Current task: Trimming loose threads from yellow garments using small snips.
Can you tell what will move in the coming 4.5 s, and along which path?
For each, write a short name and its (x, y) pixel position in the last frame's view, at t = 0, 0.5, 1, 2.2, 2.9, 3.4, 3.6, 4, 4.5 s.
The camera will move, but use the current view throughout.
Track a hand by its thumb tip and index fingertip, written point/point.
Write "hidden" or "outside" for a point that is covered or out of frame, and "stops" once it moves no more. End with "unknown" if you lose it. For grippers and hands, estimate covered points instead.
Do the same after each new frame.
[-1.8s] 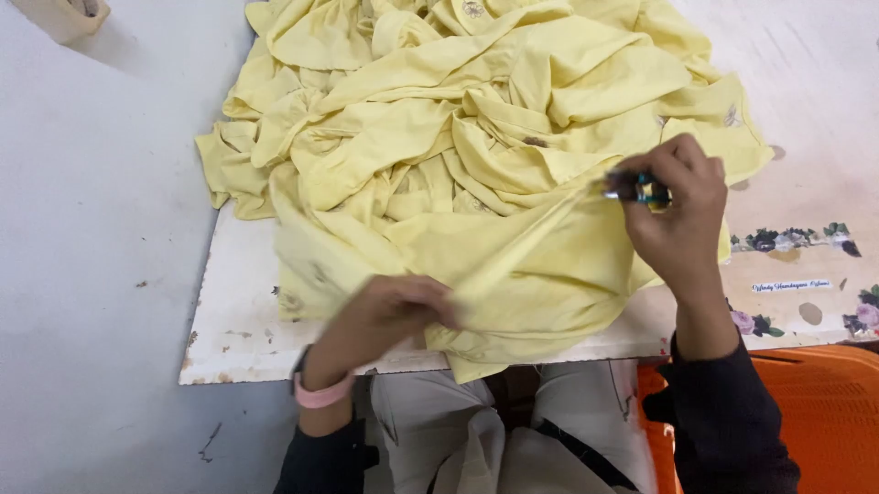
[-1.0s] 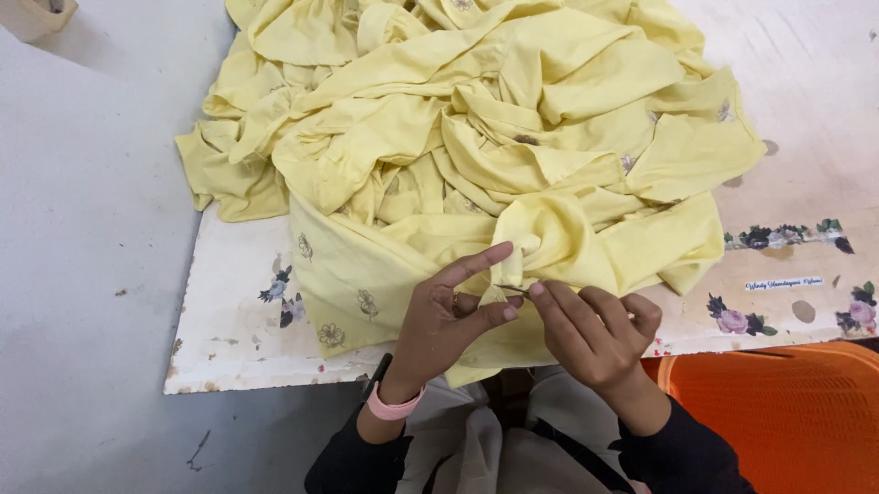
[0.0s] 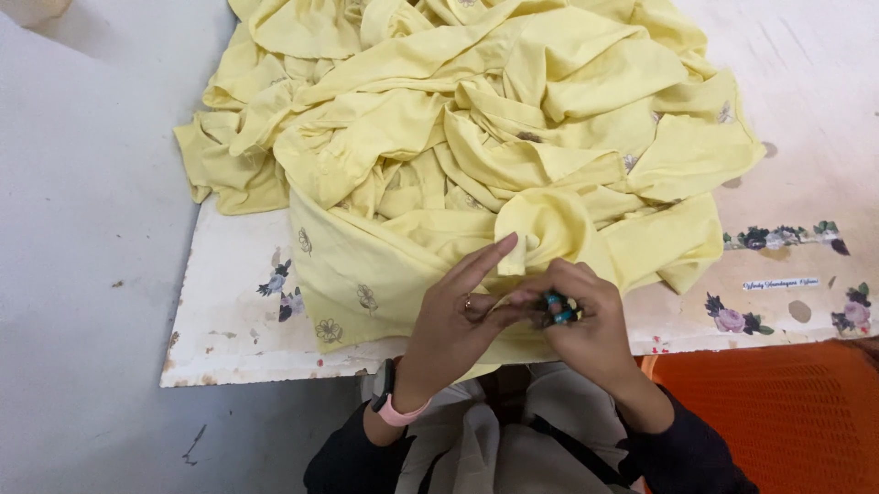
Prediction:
small teal and black thread snips: (558, 307) (583, 307) (539, 294) (768, 97) (668, 170) (699, 173) (682, 193) (664, 196) (636, 210)
yellow embroidered shirt: (481, 261) (485, 267) (481, 268) (488, 236) (502, 243) (504, 237) (498, 244) (507, 225) (510, 241)
left hand: (517, 305)/(511, 233) (492, 301)/(486, 228) (476, 301)/(475, 221) (228, 195)/(245, 168) (482, 214)/(475, 216) (494, 285)/(500, 271) (484, 323)/(494, 315) (515, 249)/(523, 237) (516, 281)/(517, 288)
right hand: (517, 309)/(513, 293) (547, 306)/(550, 315) (525, 305)/(531, 284) (708, 83)/(714, 105) (631, 159)/(632, 170) (660, 158)/(661, 170) (650, 178)/(654, 189) (640, 181)/(647, 195) (622, 200)/(637, 208)

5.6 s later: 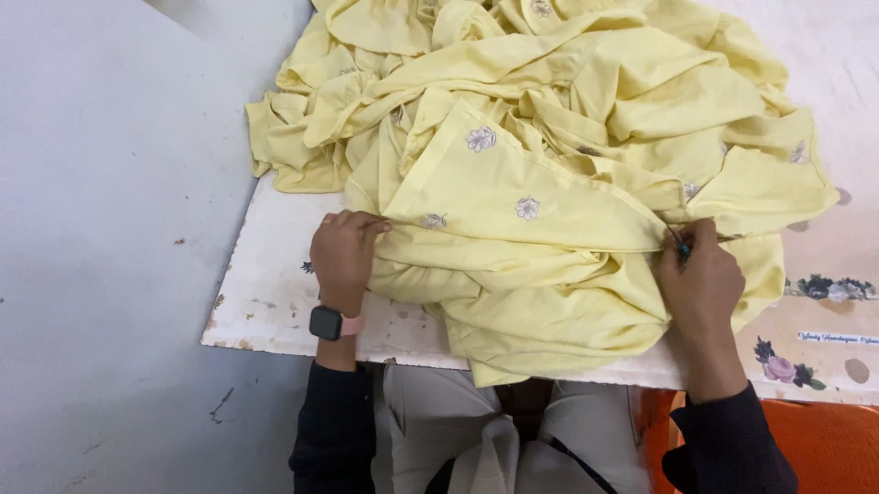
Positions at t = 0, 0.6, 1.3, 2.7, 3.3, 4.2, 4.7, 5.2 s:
small teal and black thread snips: (680, 243) (665, 242) (664, 244) (779, 217) (734, 138) (669, 149) (548, 188) (546, 191)
yellow embroidered shirt: (522, 261) (522, 266) (518, 261) (588, 260) (563, 232) (559, 255) (545, 253) (543, 263)
left hand: (381, 221)/(380, 225) (351, 247)/(358, 242) (345, 272)/(341, 259) (557, 208)/(543, 197) (445, 155)/(440, 131) (509, 179)/(484, 193) (519, 198)/(481, 201) (520, 208)/(482, 207)
right hand: (671, 238)/(686, 240) (668, 243)/(682, 242) (669, 248)/(685, 244) (733, 166)/(736, 168) (727, 113)/(740, 123) (650, 158)/(686, 115) (563, 190)/(557, 174) (565, 194)/(555, 180)

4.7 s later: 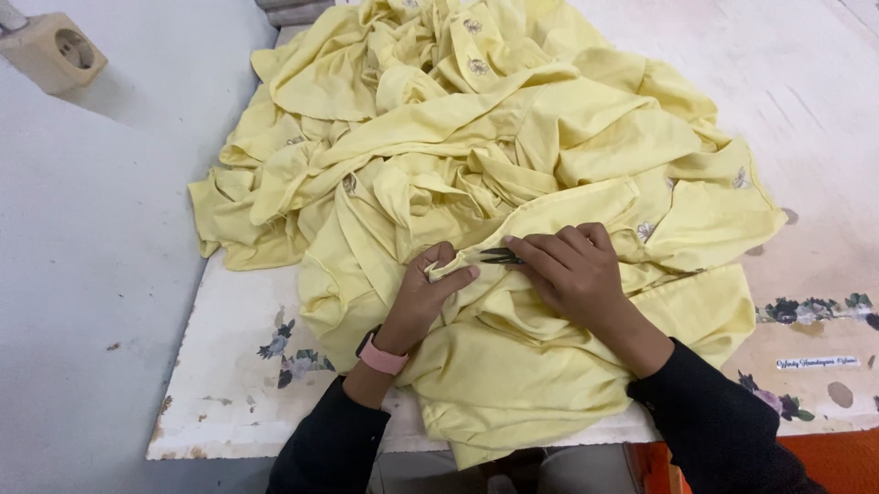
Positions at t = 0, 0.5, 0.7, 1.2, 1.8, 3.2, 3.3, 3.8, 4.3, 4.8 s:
small teal and black thread snips: (501, 255) (499, 259) (515, 275) (519, 297) (524, 252) (502, 265) (501, 267) (515, 267) (508, 263) (496, 268)
yellow embroidered shirt: (508, 322) (509, 330) (519, 334) (513, 342) (506, 330) stops
left hand: (474, 267)/(435, 274) (477, 274)/(438, 278) (497, 284)/(452, 282) (491, 281)/(445, 271) (465, 255)/(430, 269) (473, 265)/(440, 273) (474, 265)/(441, 273) (475, 268)/(444, 274) (463, 260)/(445, 248) (462, 265)/(451, 245)
right hand: (517, 256)/(508, 240) (519, 261)/(507, 247) (514, 267)/(507, 249) (510, 281)/(499, 268) (522, 255)/(523, 236) (512, 266)/(512, 254) (514, 265)/(511, 256) (504, 278)/(511, 245) (519, 267)/(517, 249) (515, 271)/(510, 260)

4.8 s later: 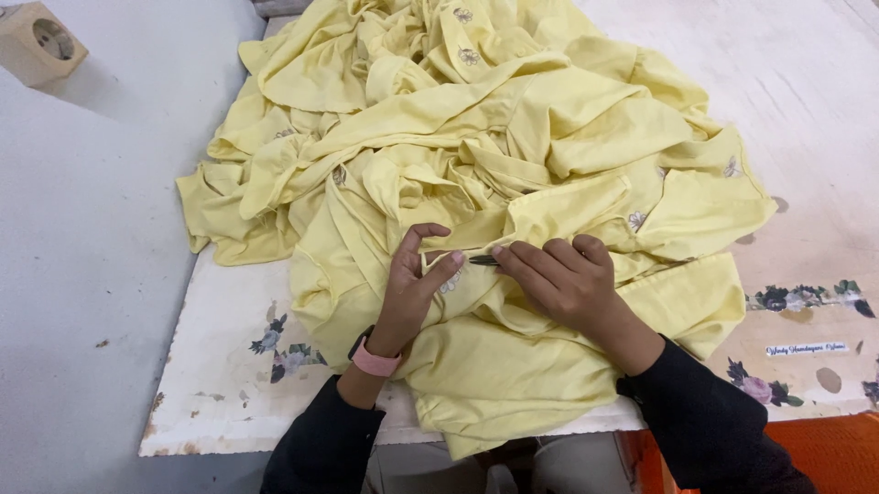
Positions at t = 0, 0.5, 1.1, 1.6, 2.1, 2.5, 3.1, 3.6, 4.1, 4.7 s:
small teal and black thread snips: (485, 259) (482, 262) (545, 241) (548, 248) (510, 251) (524, 247) (557, 290) (741, 341) outside hidden
yellow embroidered shirt: (501, 322) (501, 325) (503, 322) (504, 321) (500, 328) (500, 328) (506, 340) (525, 297) (542, 334) (695, 489)
left hand: (452, 257)/(441, 237) (446, 253)/(443, 231) (441, 253)/(430, 225) (458, 253)/(445, 229) (463, 257)/(460, 222) (465, 262)/(456, 219) (477, 277)/(480, 245) (294, 148)/(306, 135) (308, 311)/(335, 292) outside
right hand: (504, 261)/(499, 250) (506, 271)/(499, 258) (532, 237)/(533, 229) (519, 248)/(535, 214) (502, 255)/(506, 237) (513, 251)/(518, 225) (525, 274)/(520, 267) (875, 445)/outside (869, 360)/(854, 336) (511, 453)/(531, 333)

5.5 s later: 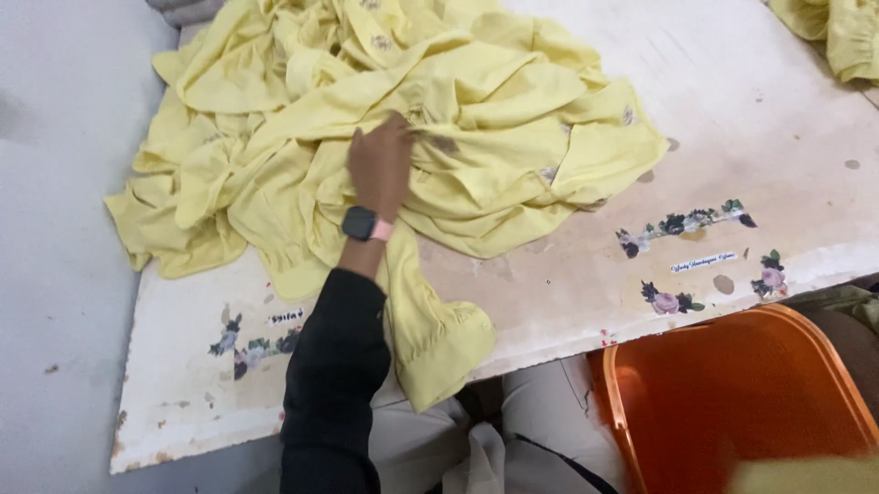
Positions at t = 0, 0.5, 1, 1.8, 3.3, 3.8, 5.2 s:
small teal and black thread snips: hidden hidden (485, 222) (555, 297) hidden hidden hidden
yellow embroidered shirt: (488, 178) (353, 345) (384, 326) (475, 334) (563, 291) (559, 278) (666, 205)
left hand: (411, 139)/(408, 130) (46, 393)/(71, 378) (301, 339)/(289, 302) (454, 365)/(447, 330) (256, 362)/(263, 324) (441, 277)/(447, 273) (511, 46)/(524, 42)

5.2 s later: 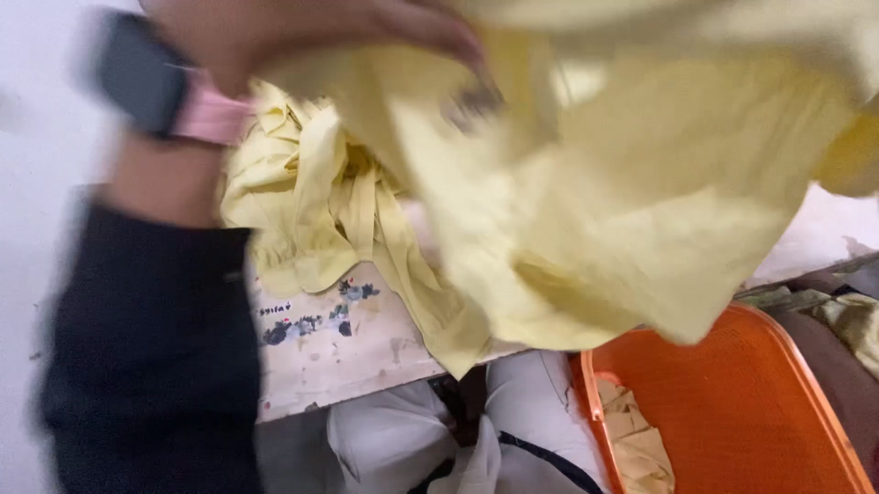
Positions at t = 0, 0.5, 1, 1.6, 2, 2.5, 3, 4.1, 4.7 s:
small teal and black thread snips: hidden hidden hidden (486, 260) (477, 226) (464, 182) (458, 204) (434, 194) (426, 198)
yellow embroidered shirt: (604, 178) (528, 214) (498, 229) (478, 272) (502, 185) (554, 171) (552, 161) (520, 158) (529, 160)

